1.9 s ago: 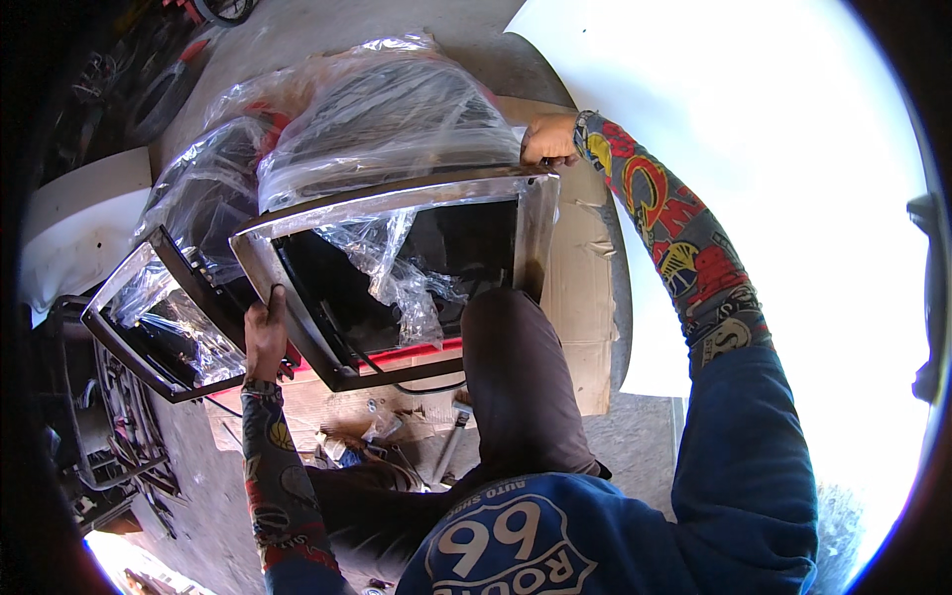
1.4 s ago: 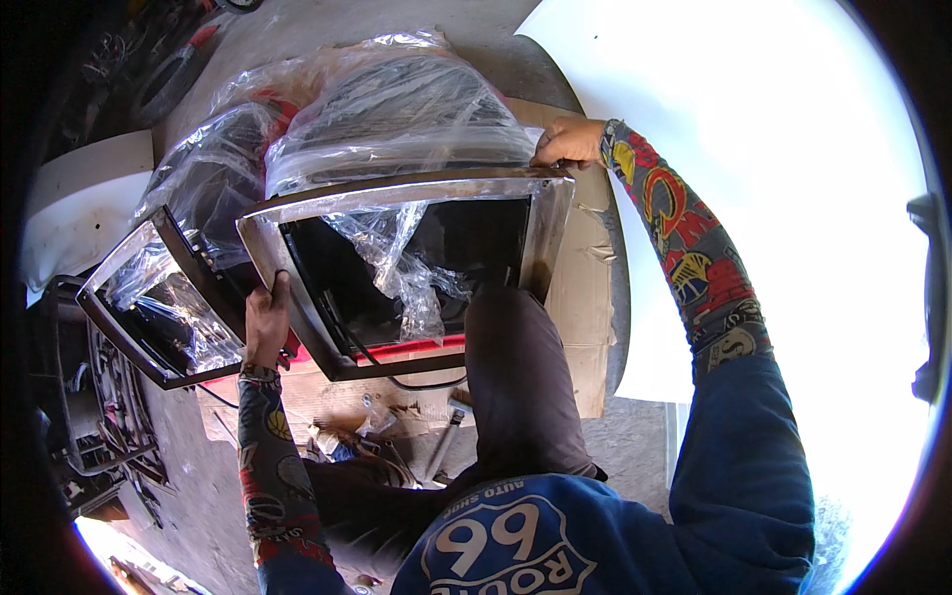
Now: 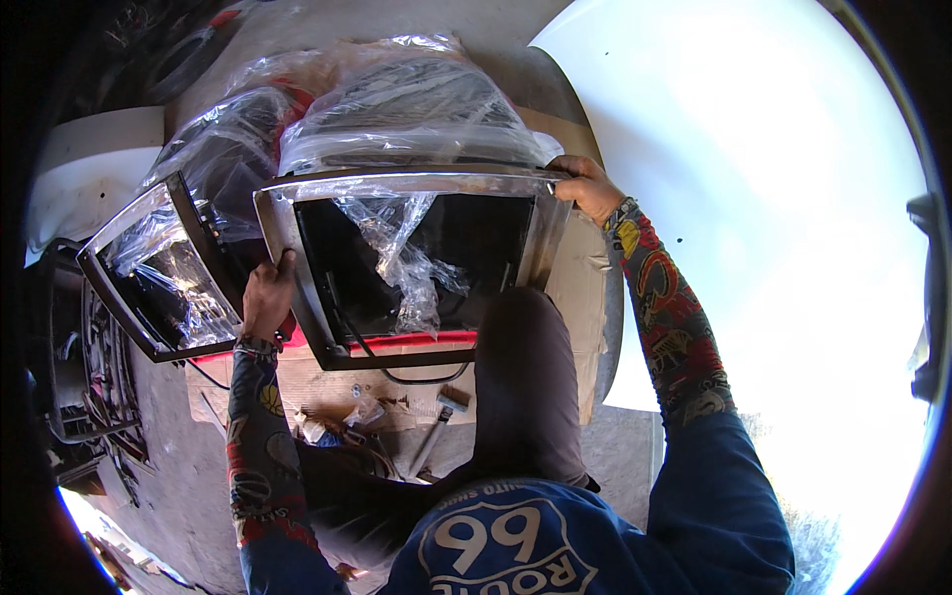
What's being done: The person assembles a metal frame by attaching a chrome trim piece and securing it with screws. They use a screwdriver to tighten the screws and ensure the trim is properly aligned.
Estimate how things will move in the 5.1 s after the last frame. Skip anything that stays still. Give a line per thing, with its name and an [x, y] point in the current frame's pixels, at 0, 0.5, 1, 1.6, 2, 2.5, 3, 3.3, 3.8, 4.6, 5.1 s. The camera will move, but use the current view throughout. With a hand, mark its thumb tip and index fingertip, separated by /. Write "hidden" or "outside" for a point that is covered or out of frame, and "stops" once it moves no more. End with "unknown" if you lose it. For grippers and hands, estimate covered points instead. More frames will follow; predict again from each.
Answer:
left hand: [290, 253]/[282, 273] [291, 247]/[279, 264] [286, 245]/[269, 250] [279, 233]/[263, 236] [283, 251]/[267, 256] [262, 266]/[272, 250] [419, 287]/[430, 272] [490, 250]/[502, 239] [549, 193]/[554, 185] [545, 199]/[549, 179] [549, 196]/[546, 182]
right hand: [557, 192]/[542, 180] [561, 179]/[555, 180] [554, 189]/[542, 167] [560, 155]/[540, 159] [554, 146]/[542, 160] [556, 149]/[548, 149] [549, 151]/[541, 158] stops

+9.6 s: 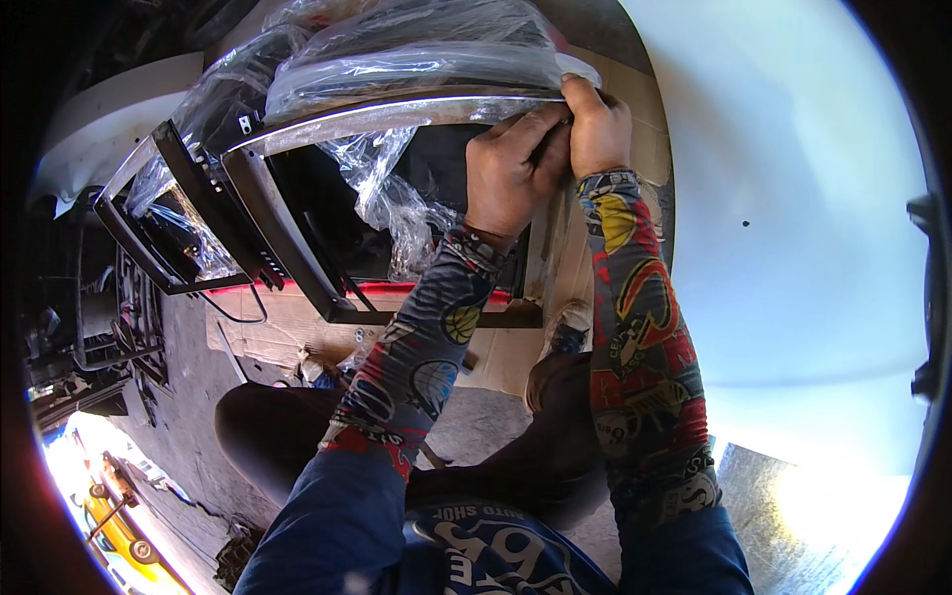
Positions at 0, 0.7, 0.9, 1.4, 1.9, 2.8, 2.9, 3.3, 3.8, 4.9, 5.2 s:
left hand: [563, 134]/[562, 107] [563, 140]/[550, 110] [540, 120]/[512, 105] [528, 121]/[543, 143] [535, 137]/[540, 146] [537, 121]/[520, 130] [525, 115]/[508, 126] [530, 123]/[534, 132] [519, 107]/[520, 122] [542, 117]/[539, 133] [555, 113]/[553, 126]

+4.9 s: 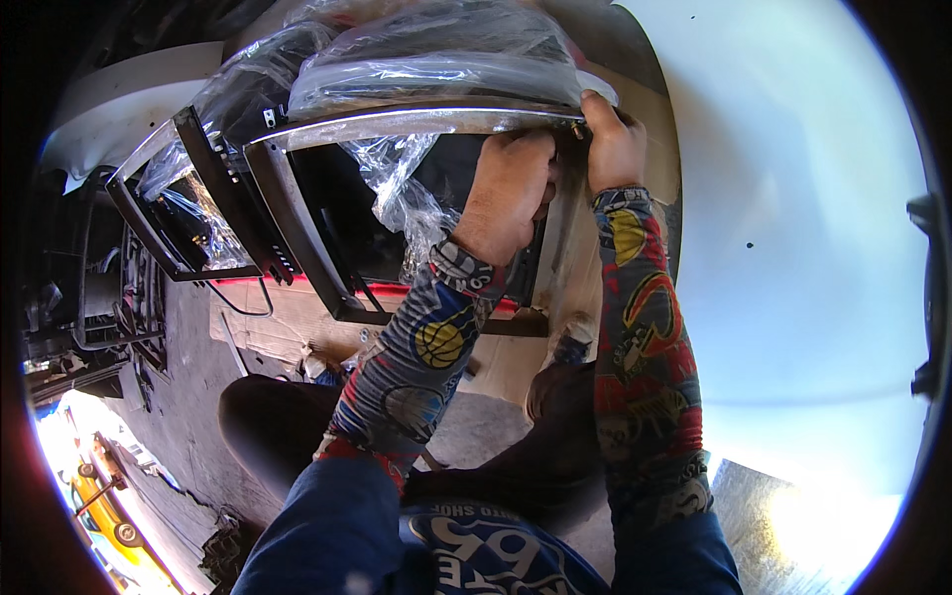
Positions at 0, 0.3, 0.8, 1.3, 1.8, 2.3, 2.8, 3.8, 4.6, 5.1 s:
rectangular steel seat frame: [421, 216] [431, 222] [435, 229] [417, 215] [411, 202] [417, 195] [418, 195] [371, 204] [384, 204] [377, 207]
left hand: [562, 136]/[558, 151] [574, 132]/[572, 145] [332, 201]/[315, 218] [297, 195]/[290, 214] [286, 165]/[288, 175] [293, 159]/[294, 175] [294, 159]/[295, 178] [294, 173]/[300, 177] [296, 161]/[295, 176] [297, 165]/[296, 180]
right hand: [587, 90]/[582, 101] [583, 87]/[580, 100] [592, 91]/[588, 106] [609, 94]/[603, 111] [636, 101]/[619, 105] [646, 99]/[631, 107] [648, 98]/[628, 105] [313, 77]/[316, 73] [334, 82]/[343, 90] [324, 86]/[334, 92]

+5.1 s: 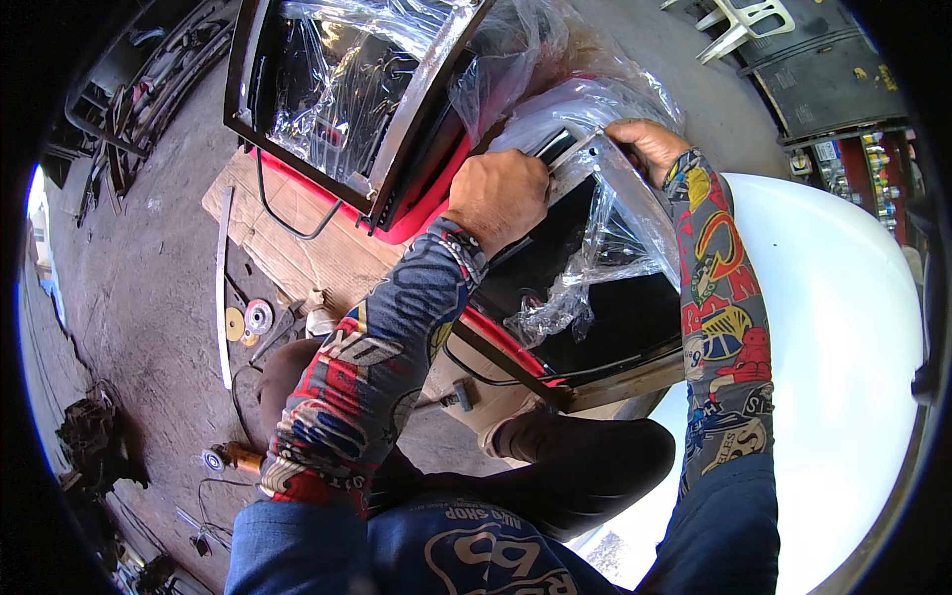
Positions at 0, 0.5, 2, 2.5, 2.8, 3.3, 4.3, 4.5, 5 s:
left hand: [551, 185]/[523, 185] [551, 180]/[525, 182] [539, 181]/[525, 182] [533, 180]/[521, 181] [552, 175]/[520, 178] [550, 173]/[521, 176] [577, 170]/[563, 159] [578, 177]/[576, 159] [578, 175]/[581, 159]
right hand: [603, 132]/[601, 142] [602, 131]/[594, 139] [605, 127]/[594, 134] [614, 130]/[598, 138] [615, 144]/[603, 151] [602, 161]/[596, 153] [591, 171]/[578, 157] stops

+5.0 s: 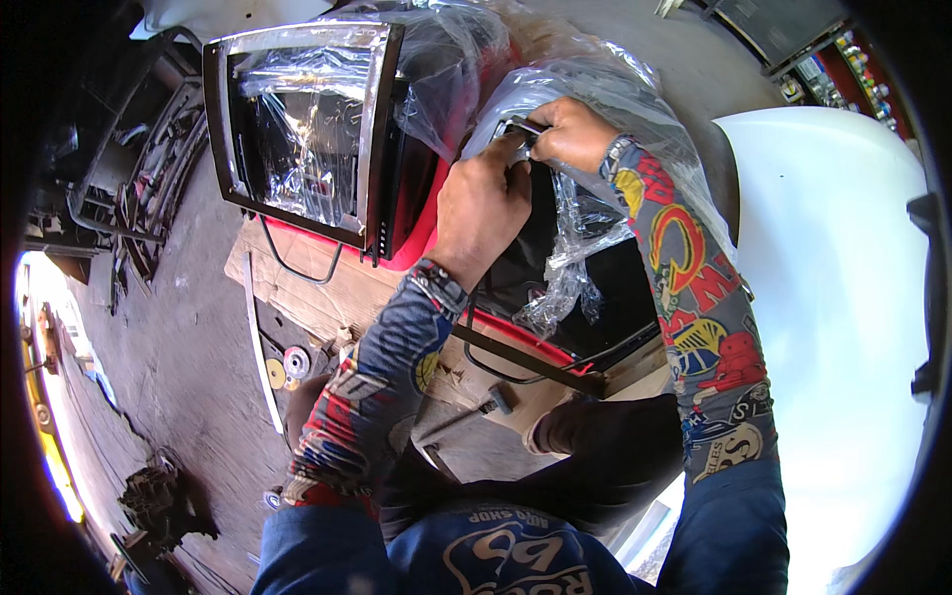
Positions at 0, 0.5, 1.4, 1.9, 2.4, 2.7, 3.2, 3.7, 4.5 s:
left hand: [518, 161]/[519, 144] [490, 165]/[498, 156] [432, 161]/[444, 136] [421, 140]/[445, 137] [441, 152]/[468, 150] [444, 175]/[474, 151] [464, 165]/[488, 155] [511, 145]/[513, 135] [517, 152]/[505, 143]
right hand: [537, 152]/[527, 143] [526, 151]/[525, 136] [514, 147]/[505, 131] [536, 144]/[536, 134] [534, 146]/[522, 137] [533, 147]/[522, 139] [534, 149]/[524, 142] [532, 149]/[520, 144] [537, 150]/[530, 145]

